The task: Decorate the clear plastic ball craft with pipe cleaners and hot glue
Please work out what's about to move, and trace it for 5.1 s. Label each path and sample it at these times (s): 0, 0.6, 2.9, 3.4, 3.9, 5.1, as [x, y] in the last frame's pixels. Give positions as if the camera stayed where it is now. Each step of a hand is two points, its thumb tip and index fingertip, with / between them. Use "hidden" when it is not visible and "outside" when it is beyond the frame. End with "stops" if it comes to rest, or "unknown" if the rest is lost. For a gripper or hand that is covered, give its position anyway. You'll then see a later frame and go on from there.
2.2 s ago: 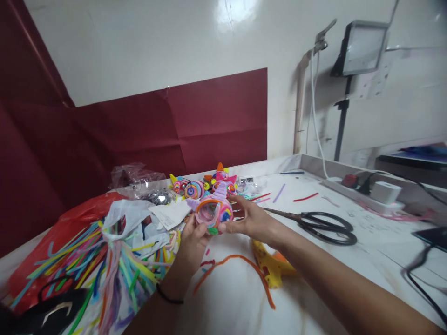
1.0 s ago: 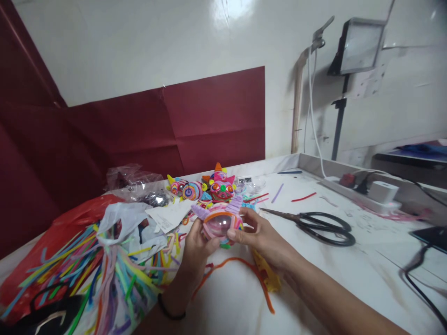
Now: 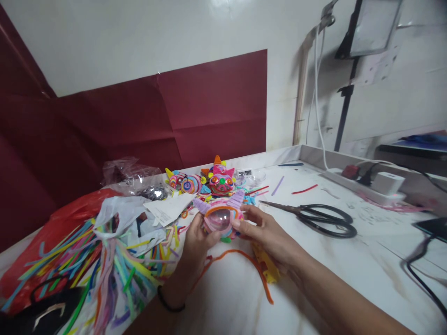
clear plastic ball craft with purple pipe cleaner ears: [220, 219] [222, 220] [220, 226] [219, 229] [218, 227] [222, 233]
right hand: [230, 221]/[233, 210] [232, 222]/[235, 214] [231, 227]/[230, 218] [228, 224]/[232, 221] [232, 222]/[234, 215] [292, 278]/[272, 257]

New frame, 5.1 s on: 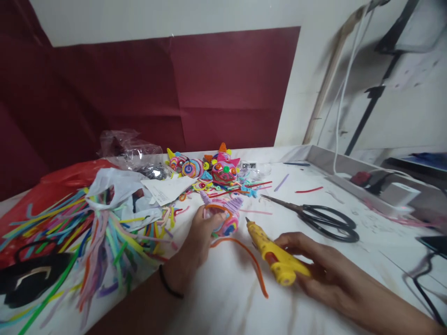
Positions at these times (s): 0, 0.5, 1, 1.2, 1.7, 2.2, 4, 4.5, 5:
left hand: [226, 212]/[220, 208] [228, 213]/[226, 206] [232, 214]/[228, 205] stops
right hand: [293, 273]/[273, 250] [290, 267]/[275, 254] [294, 269]/[279, 251] [295, 269]/[281, 249] [296, 271]/[284, 252] [295, 272]/[290, 253] [293, 274]/[287, 251] stops

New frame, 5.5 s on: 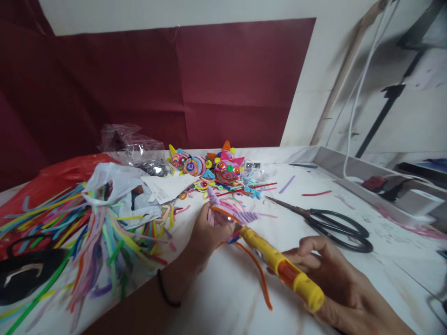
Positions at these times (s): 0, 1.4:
clear plastic ball craft with purple pipe cleaner ears: [228, 221] [206, 200]
yellow hot glue gun: [281, 266] [255, 216]
left hand: [233, 222]/[225, 206] [213, 202]/[204, 191]
right hand: [309, 290]/[298, 261] [263, 228]/[261, 207]

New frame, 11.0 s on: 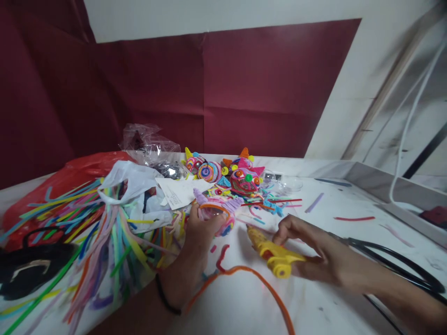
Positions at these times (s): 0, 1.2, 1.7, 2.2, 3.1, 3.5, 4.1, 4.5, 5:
clear plastic ball craft with purple pipe cleaner ears: hidden [222, 216] [223, 216] [225, 216] [225, 217] [225, 217] [227, 216] [232, 215] [234, 215]
yellow hot glue gun: [275, 254] [274, 267] stops
right hand: [289, 267]/[282, 246] [239, 217]/[242, 198] [240, 219]/[243, 200] [241, 218]/[246, 198] [242, 217]/[246, 196] [241, 219]/[246, 199] [238, 217]/[249, 198] [244, 215]/[255, 193] [247, 214]/[256, 194]

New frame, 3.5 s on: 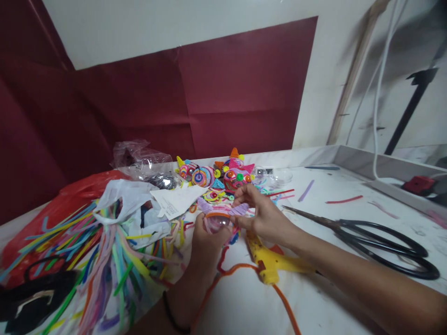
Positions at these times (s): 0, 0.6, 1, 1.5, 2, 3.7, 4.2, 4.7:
clear plastic ball craft with purple pipe cleaner ears: [219, 220] [221, 219] [226, 217] [227, 217] [233, 214] stops
right hand: [235, 220]/[236, 199] [230, 218]/[239, 198] [235, 215]/[245, 192] [238, 214]/[246, 193] [243, 213]/[251, 190] [245, 214]/[250, 190] [242, 215]/[249, 190] [242, 212]/[248, 189]

